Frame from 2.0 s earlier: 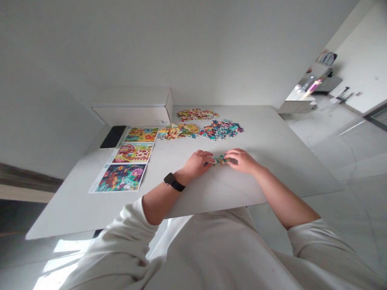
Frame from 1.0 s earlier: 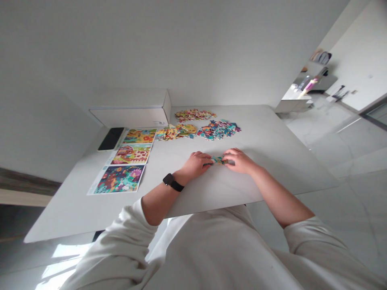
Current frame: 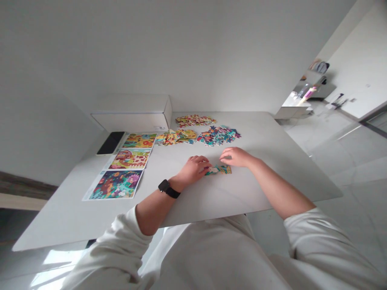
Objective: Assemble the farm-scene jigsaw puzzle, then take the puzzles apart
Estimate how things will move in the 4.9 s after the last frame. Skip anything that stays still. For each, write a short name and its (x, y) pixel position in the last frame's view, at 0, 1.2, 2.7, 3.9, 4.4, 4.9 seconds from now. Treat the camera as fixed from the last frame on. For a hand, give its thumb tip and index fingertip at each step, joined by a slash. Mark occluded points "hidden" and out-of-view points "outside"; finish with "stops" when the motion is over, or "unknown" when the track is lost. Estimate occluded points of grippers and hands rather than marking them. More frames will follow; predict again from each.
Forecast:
left hand: (209, 169)/(212, 167) (199, 161)/(204, 158) (199, 162)/(205, 158) (201, 155)/(208, 154) stops
right hand: (221, 161)/(219, 162) (224, 152)/(221, 153) (228, 149)/(226, 143) (227, 150)/(225, 148) (230, 147)/(227, 143) (245, 145)/(239, 142)

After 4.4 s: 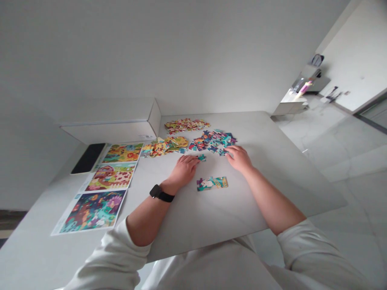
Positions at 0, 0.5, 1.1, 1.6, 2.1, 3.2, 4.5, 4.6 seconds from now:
left hand: (195, 166)/(202, 162) (195, 166)/(202, 163) (195, 166)/(203, 163) (198, 168)/(205, 162) (214, 187)/(219, 184) (208, 180)/(211, 177) (186, 167)/(188, 156) (187, 168)/(190, 156)
right hand: (226, 154)/(223, 150) (242, 151)/(236, 147) (241, 150)/(241, 147) (239, 152)/(242, 150) (234, 151)/(231, 150) (226, 155)/(222, 153) (214, 163)/(210, 159) (215, 162)/(211, 159)

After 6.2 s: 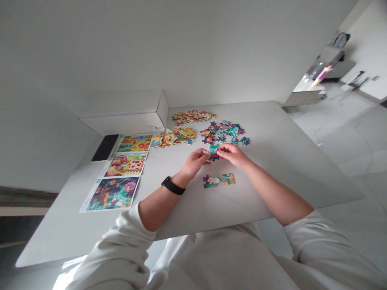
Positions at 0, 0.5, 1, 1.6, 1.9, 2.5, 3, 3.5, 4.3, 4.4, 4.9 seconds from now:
red and teal puzzle piece: (214, 152) (215, 152) (241, 147) (247, 155) (247, 156) (247, 156) (249, 157) (250, 157) (251, 158) (252, 158) (254, 159)
right hand: (215, 152)/(217, 153) (216, 152)/(216, 153) (240, 148)/(242, 147) (244, 155)/(247, 153) (247, 155)/(248, 152) (246, 155)/(246, 154) (250, 156)/(255, 158) (249, 154)/(258, 160) (250, 156)/(256, 159) (251, 156)/(259, 159) (254, 156)/(260, 160)

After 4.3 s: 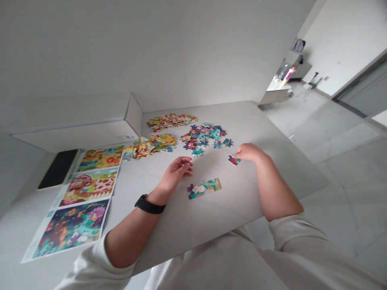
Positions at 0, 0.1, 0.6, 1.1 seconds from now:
right hand: (233, 158)/(240, 159) (234, 157)/(242, 160) (237, 158)/(243, 161) (229, 146)/(227, 145)

